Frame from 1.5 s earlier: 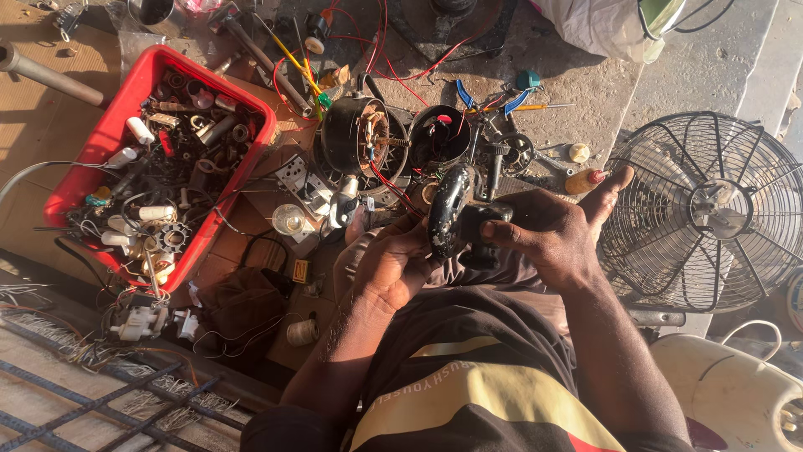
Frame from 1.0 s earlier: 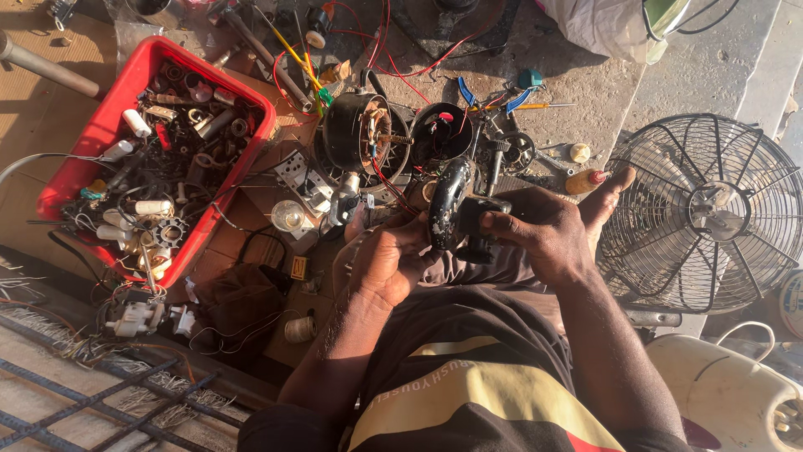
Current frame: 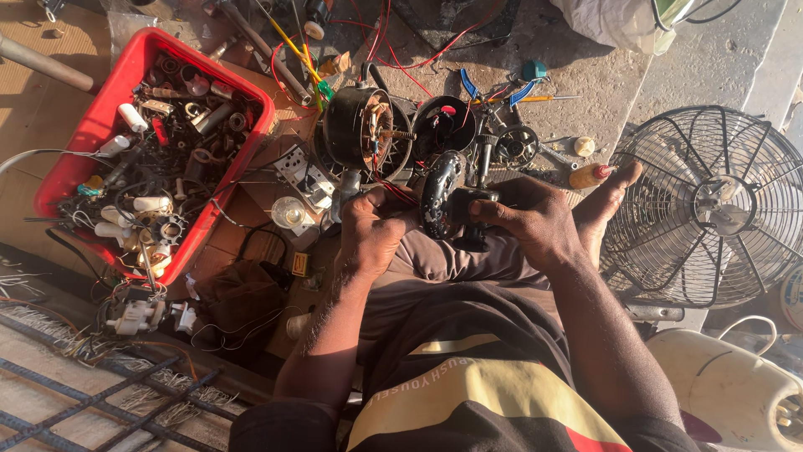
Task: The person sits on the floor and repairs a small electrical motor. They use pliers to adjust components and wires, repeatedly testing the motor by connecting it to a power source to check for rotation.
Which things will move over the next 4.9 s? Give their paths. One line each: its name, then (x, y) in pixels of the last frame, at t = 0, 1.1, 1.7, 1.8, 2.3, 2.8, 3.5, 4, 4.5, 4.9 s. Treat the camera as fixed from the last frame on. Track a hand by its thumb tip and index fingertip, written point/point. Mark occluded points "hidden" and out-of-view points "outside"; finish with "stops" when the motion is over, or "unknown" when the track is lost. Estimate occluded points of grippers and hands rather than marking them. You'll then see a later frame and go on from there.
black motor end cover with gearbox: (452, 198) (443, 198) (443, 196) (442, 198) (443, 192) (449, 182) (413, 154) (408, 146) (418, 148) (442, 149)
left hand: (419, 219)/(416, 201) (419, 220)/(420, 207) (416, 214)/(423, 201) (420, 213)/(429, 203) (435, 208)/(444, 194) (421, 199)/(434, 194) (407, 183)/(402, 174) (403, 180)/(397, 170) (351, 158)/(334, 131) (389, 156)/(355, 90)
right hand: (480, 207)/(487, 196) (470, 201)/(470, 198) (470, 200)/(470, 195) (469, 202)/(471, 196) (460, 202)/(460, 190) (462, 207)/(460, 198) (474, 187)/(464, 165) (439, 158)/(432, 155) (446, 164)/(444, 141) (470, 168)/(464, 138)

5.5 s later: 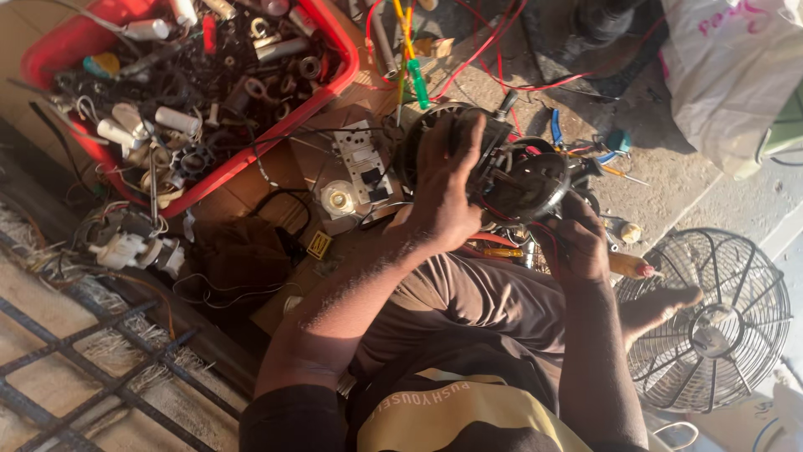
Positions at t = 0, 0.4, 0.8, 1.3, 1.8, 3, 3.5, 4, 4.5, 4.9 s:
black motor end cover with gearbox: (533, 186) (541, 190) (524, 185) (507, 178) (480, 183) (474, 173) (461, 172) (461, 163) (459, 162) (464, 166)
black fan motor body with wires: (474, 151) (482, 156) (479, 155) (469, 148) (454, 156) (447, 147) (437, 146) (434, 143) (435, 142) (443, 143)
left hand: (471, 200)/(480, 113) (480, 205)/(485, 117) (477, 209)/(483, 119) (502, 198)/(469, 98) (478, 116)/(461, 127) (464, 110)/(452, 130) (452, 104)/(445, 120) (445, 101)/(436, 122) (452, 100)/(437, 121) (482, 127)/(447, 114)
right hand: (558, 227)/(552, 181) (575, 218)/(569, 191) (558, 207)/(549, 191) (518, 200)/(514, 181) (474, 221)/(468, 193) (517, 214)/(514, 197) (535, 214)/(523, 201) (469, 192)/(472, 179) (466, 190)/(469, 182) (480, 189)/(476, 175)

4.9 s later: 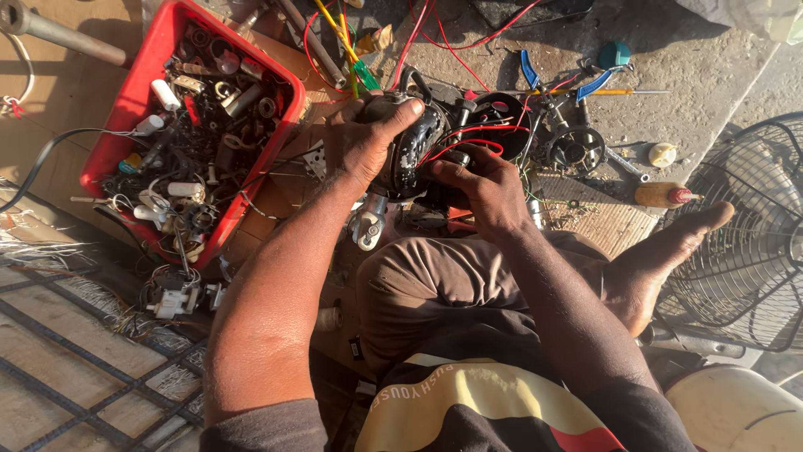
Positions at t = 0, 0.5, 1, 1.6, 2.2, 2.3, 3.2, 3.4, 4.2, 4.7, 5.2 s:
black motor end cover with gearbox: (424, 148) (428, 151) (437, 147) (481, 147) (507, 149) (513, 148) (522, 128) (522, 130) (497, 137) (486, 131) (476, 131)
left hand: (416, 106)/(395, 102) (414, 110)/(389, 106) (414, 108)/(396, 104) (407, 99)/(381, 77) (457, 181)/(442, 192) (456, 178)/(437, 192) (475, 184)/(480, 176) (475, 182)/(482, 174) (443, 171)/(445, 182) (446, 167)/(448, 161) (431, 167)/(444, 164)
right hand: (444, 166)/(443, 152) (450, 168)/(452, 155) (461, 176)/(465, 166) (503, 174)/(512, 148) (531, 176)/(544, 138) (539, 175)/(553, 136) (544, 167)/(586, 111) (545, 166)/(580, 111) (529, 154)/(529, 119) (518, 145)/(514, 124) (508, 136)/(504, 118)

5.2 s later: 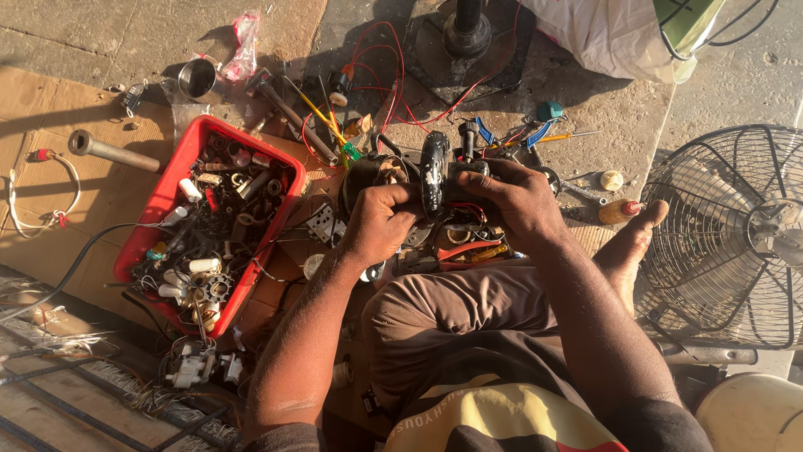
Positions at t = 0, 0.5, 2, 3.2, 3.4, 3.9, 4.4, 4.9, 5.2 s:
black motor end cover with gearbox: (444, 176) (447, 181) (487, 182) (439, 195) (439, 189) (429, 187) (433, 194) (436, 198) (424, 199)
black fan motor body with wires: (374, 181) (374, 181) (392, 186) (385, 182) (394, 179) (388, 178) (387, 186) (395, 195) (384, 195)
left hand: (414, 213)/(425, 208) (394, 204)/(398, 187) (443, 227)/(400, 164) (428, 176)/(381, 149) (461, 206)/(391, 148) (438, 189)/(377, 144) (398, 142)/(393, 150) (413, 159)/(409, 146) (414, 161)/(387, 162)
right hand: (469, 174)/(466, 164) (471, 181)/(470, 172) (513, 189)/(502, 172) (482, 212)/(494, 204) (473, 224)/(473, 224) (501, 190)/(496, 201) (440, 199)/(445, 193) (443, 225)/(440, 194) (440, 226)/(424, 206)

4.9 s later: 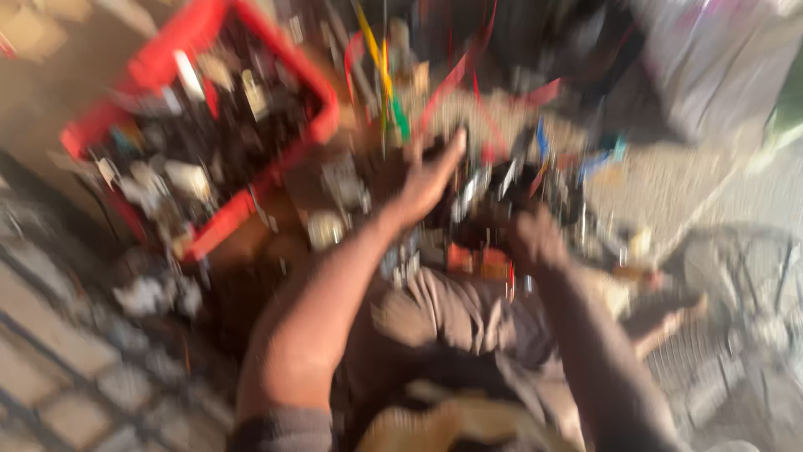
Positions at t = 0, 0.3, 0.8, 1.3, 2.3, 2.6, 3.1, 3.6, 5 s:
black motor end cover with gearbox: (474, 198) (458, 192) (458, 185) (468, 197) (456, 194) (458, 186) (452, 181) stops
black fan motor body with wires: (437, 182) (425, 176) (425, 168) (435, 179) (430, 168) (429, 164) (421, 162) stops
left hand: (465, 147)/(462, 127) (468, 151)/(430, 135) (449, 131)/(430, 159) (453, 140)/(438, 151) (471, 165)/(430, 153) (477, 199)/(393, 126) (462, 190)/(399, 132) (463, 179)/(391, 121) (452, 199)/(404, 125)
right hand: (472, 230)/(479, 194) (464, 226)/(456, 200) (460, 201)/(457, 207) (475, 213)/(470, 208) (457, 211)/(461, 201) (453, 212)/(463, 200) (498, 200)/(469, 205) (518, 214)/(481, 219) (489, 201)/(467, 206)

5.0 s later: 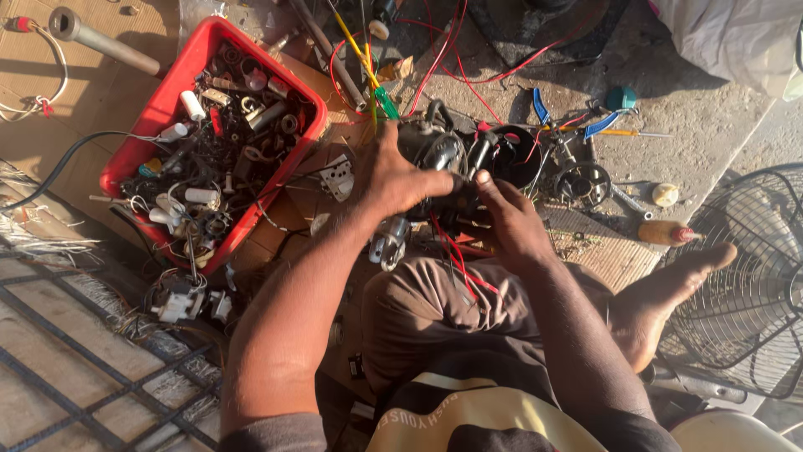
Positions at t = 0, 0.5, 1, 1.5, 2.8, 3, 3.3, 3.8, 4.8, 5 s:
black motor end cover with gearbox: (447, 163) (455, 181) (458, 174) (450, 169) (455, 170) (452, 165) (454, 172) (462, 174) (459, 169) (460, 152)
black fan motor body with wires: (417, 146) (425, 164) (428, 157) (420, 150) (425, 151) (424, 147) (424, 150) (431, 157) (430, 155) (427, 138)
large red-handled snips: (467, 241) (467, 241) (467, 241) (467, 241) (500, 242) (493, 240) (608, 200) (578, 219) (520, 212) (567, 234)
left hand: (448, 182)/(393, 115) (453, 209)/(418, 135) (454, 202)/(411, 134) (459, 188)/(401, 115) (470, 188)/(406, 113) (457, 195)/(409, 124) (454, 198)/(407, 124) (465, 196)/(415, 127) (482, 183)/(405, 105) (476, 160)/(402, 99)
right hand: (486, 178)/(469, 186) (474, 190)/(469, 195) (474, 166)/(470, 189) (527, 200)/(533, 204) (441, 234)/(431, 226) (475, 228)/(463, 237) (624, 211)/(619, 204) (589, 257)/(565, 221) (563, 229)/(523, 222) (610, 233)/(584, 217)

